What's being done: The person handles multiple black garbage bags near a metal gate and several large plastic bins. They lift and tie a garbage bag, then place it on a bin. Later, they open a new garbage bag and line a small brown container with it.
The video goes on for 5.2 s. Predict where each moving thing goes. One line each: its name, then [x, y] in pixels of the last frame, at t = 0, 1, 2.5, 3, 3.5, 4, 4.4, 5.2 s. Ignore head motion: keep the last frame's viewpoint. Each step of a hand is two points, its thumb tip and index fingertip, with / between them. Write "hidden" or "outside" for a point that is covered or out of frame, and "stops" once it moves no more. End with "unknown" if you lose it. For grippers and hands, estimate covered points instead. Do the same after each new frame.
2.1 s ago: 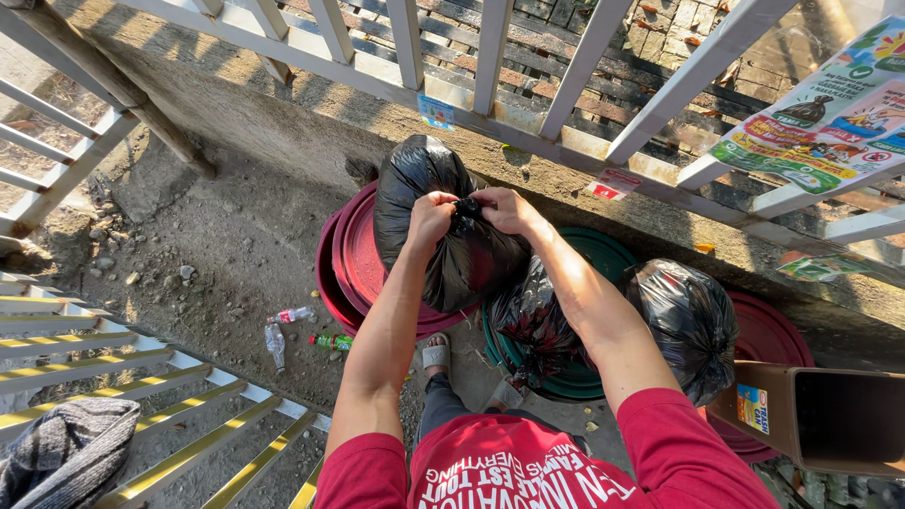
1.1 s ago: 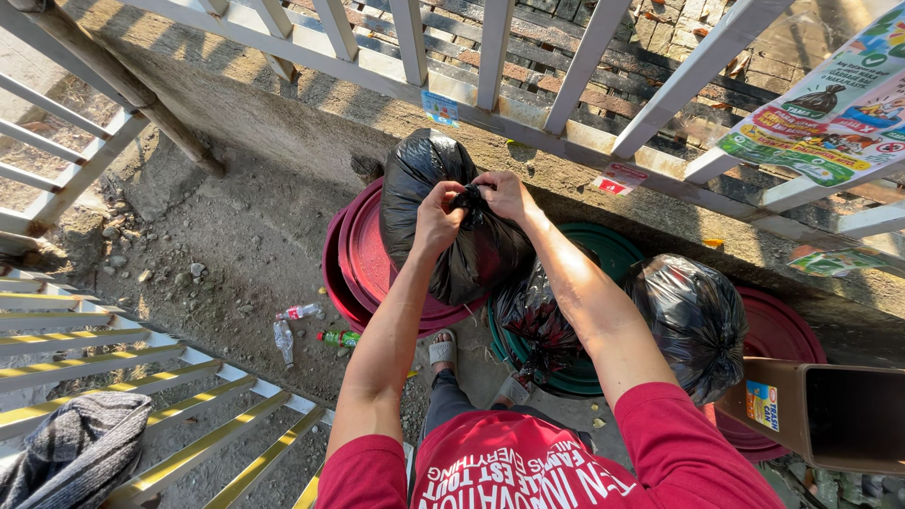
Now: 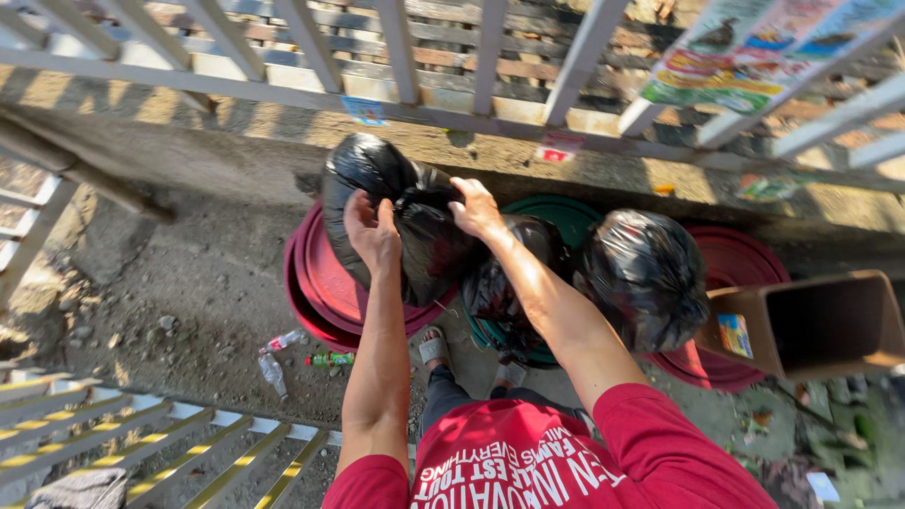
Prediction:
left hand: [387, 201]/[369, 193] [681, 277]/[690, 260] outside outside outside outside outside/[896, 206] outside
right hand: [450, 201]/[452, 180] [703, 305]/[718, 297] outside outside outside outside outside outside

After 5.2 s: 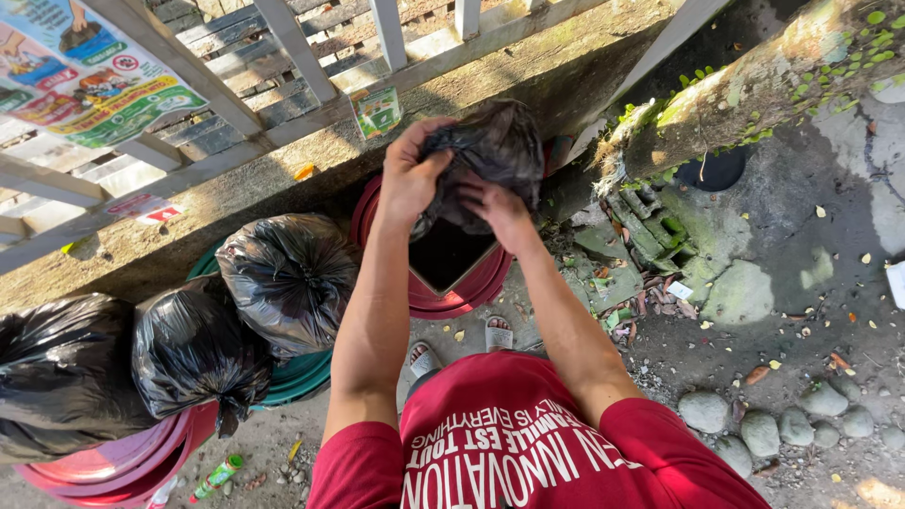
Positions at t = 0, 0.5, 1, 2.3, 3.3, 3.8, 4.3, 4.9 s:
empty black garbage bag: [485, 158] [448, 148] [502, 214] [496, 162] [457, 206] [486, 171] [482, 221] [417, 194]
left hand: [447, 152]/[453, 123] [468, 193]/[476, 157] [467, 203]/[463, 170] [448, 211]/[454, 180] [380, 212]/[385, 212] [424, 266]/[401, 251] [494, 237]/[486, 224] [431, 176]/[423, 165]
right hand: [481, 196]/[468, 176] [521, 158]/[504, 142] [532, 146]/[518, 130] [515, 124]/[513, 114] [477, 139]/[467, 130] [532, 111]/[520, 98] [496, 181]/[480, 170] [474, 186]/[458, 177]

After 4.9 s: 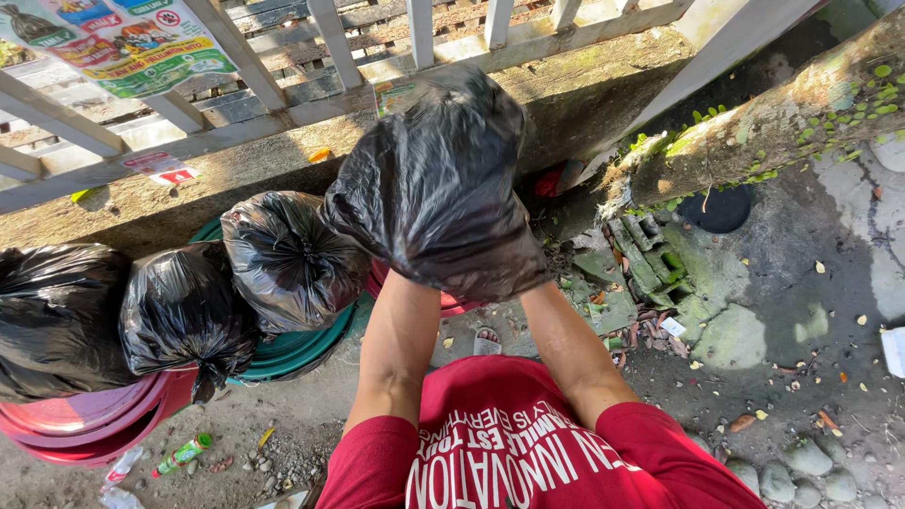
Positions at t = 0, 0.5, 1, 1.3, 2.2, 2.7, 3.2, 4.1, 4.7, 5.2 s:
empty black garbage bag: [436, 187] [432, 158] [462, 206] [464, 224] [455, 254] [476, 249] [530, 300] [532, 309] [552, 277] [589, 279]
small brown trash bin: [454, 258] [454, 258] [454, 258] [454, 258] [493, 220] [531, 228] [603, 305] [579, 273] [609, 250] [638, 243]
left hand: [454, 171]/[446, 159] [447, 141]/[437, 129] [437, 161]/[431, 148] [443, 182]/[438, 168] [449, 227]/[445, 213] [455, 232]/[450, 219] [519, 275]/[508, 257] [525, 286]/[514, 270] [553, 250]/[546, 233] [581, 237]/[579, 215]
right hand: [493, 185]/[478, 175] [474, 256]/[502, 210] [572, 182]/[568, 172] [587, 171]/[585, 163] [517, 207]/[528, 204] [552, 215]/[563, 218] [605, 263]/[613, 264] [603, 284]/[611, 291] [630, 280]/[639, 295] [661, 262]/[670, 273]

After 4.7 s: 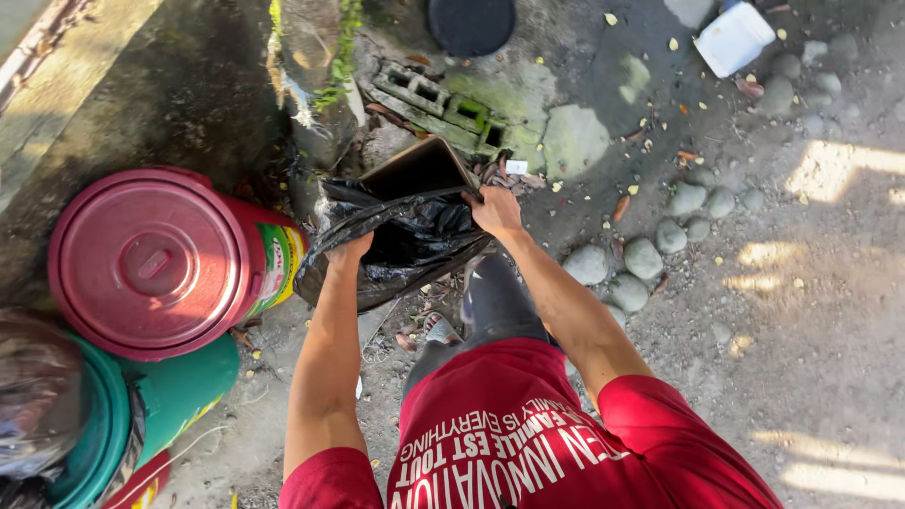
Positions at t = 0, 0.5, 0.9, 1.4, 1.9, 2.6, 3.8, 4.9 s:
empty black garbage bag: [396, 240] [431, 218] [449, 213] [448, 208] [444, 214] [421, 214] [424, 201] [431, 206]
small brown trash bin: [413, 187] [434, 164] [439, 168] [430, 167] [429, 171] [412, 169] [460, 225] [446, 216]
left hand: [378, 213]/[362, 201] [394, 184]/[377, 164] [414, 191]/[401, 186] [413, 196]/[402, 193] [403, 225]/[399, 221] [373, 208]/[373, 209] [387, 214]/[387, 210] [454, 286]/[453, 277]
right hand: [465, 194]/[482, 201] [479, 158]/[496, 163] [481, 149]/[497, 150] [471, 142]/[480, 140] [473, 142]/[476, 138] [447, 153]/[444, 143] [455, 148]/[452, 153] [487, 170]/[465, 168]

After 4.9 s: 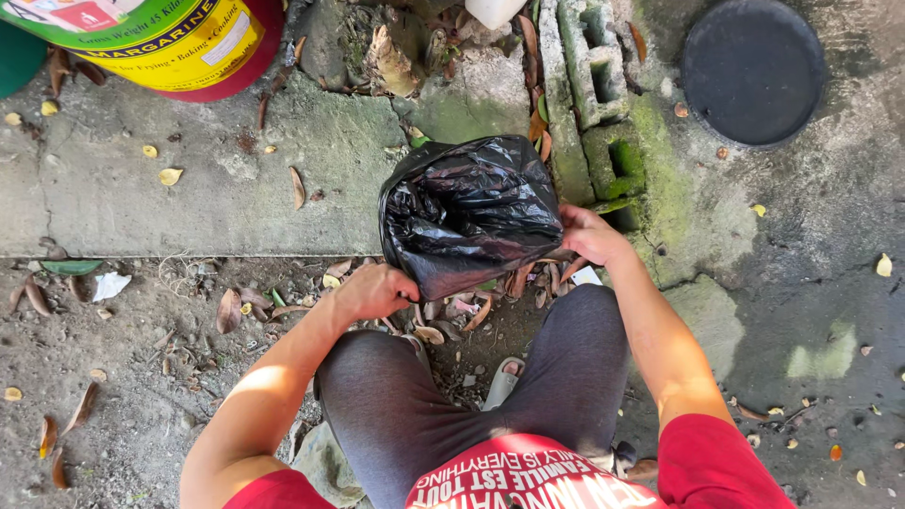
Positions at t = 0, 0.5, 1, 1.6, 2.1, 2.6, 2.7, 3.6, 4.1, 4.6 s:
empty black garbage bag: [470, 212] [473, 215] [461, 215] [450, 218] [462, 221] [472, 233] [473, 228] [462, 226] [453, 226] [455, 223]
small brown trash bin: [471, 233] [471, 233] [464, 229] [453, 226] [464, 229] [474, 238] [474, 235] [464, 234] [454, 233] [456, 230]
left hand: [405, 307]/[414, 297] [428, 249]/[436, 243] [486, 243]/[502, 238] [368, 193]/[361, 187] [371, 216]/[373, 221] [377, 234]/[367, 223] [378, 234]/[367, 228] [382, 257]/[382, 241] [387, 284]/[391, 264] [380, 280]/[368, 261]
right hand: [555, 236]/[538, 207] [558, 202]/[570, 177] [531, 210]/[540, 182] [483, 212]/[488, 185] [461, 257]/[450, 234] [474, 274]/[470, 242] [474, 273]/[470, 240] [468, 267]/[464, 237] [447, 312]/[451, 306] [482, 311]/[480, 307]

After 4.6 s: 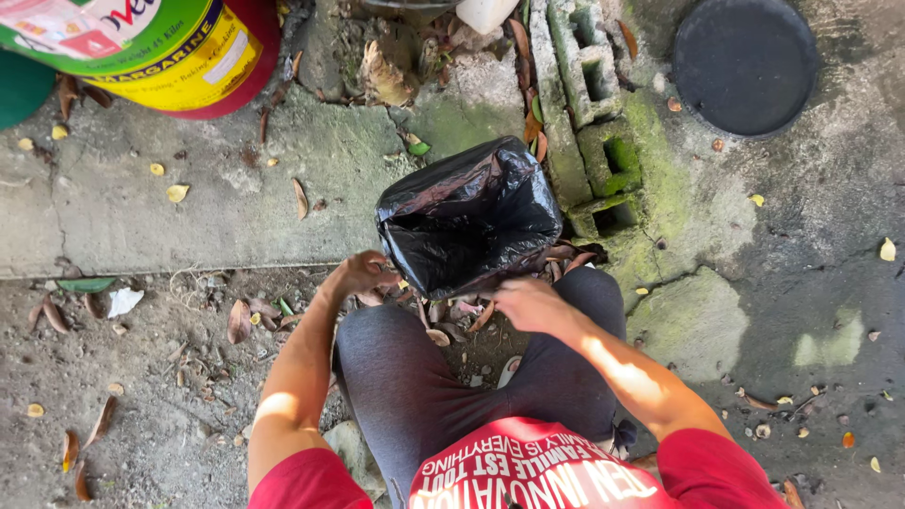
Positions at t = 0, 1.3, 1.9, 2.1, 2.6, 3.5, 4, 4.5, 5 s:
empty black garbage bag: [468, 216] [459, 224] [454, 222] [455, 224] [469, 227] [457, 222] [454, 204] [456, 195] [439, 198]
small brown trash bin: [470, 223] [461, 230] [457, 229] [457, 231] [469, 231] [459, 226] [455, 208] [456, 199] [440, 203]
left hand: [396, 275]/[383, 258] [486, 208]/[481, 187] [485, 200]/[475, 190] [486, 205]/[478, 196] [443, 214]/[445, 210] [386, 182]/[382, 189] [385, 231]/[381, 222] [376, 247]/[378, 237] [435, 216]/[447, 214]
right hand: [498, 304]/[496, 300] [543, 225]/[534, 218] [553, 233]/[535, 222] [556, 237]/[538, 223] [566, 198]/[563, 195] [515, 186]/[520, 171] [517, 180]/[520, 169] [520, 182]/[522, 176] [506, 185]/[519, 170]

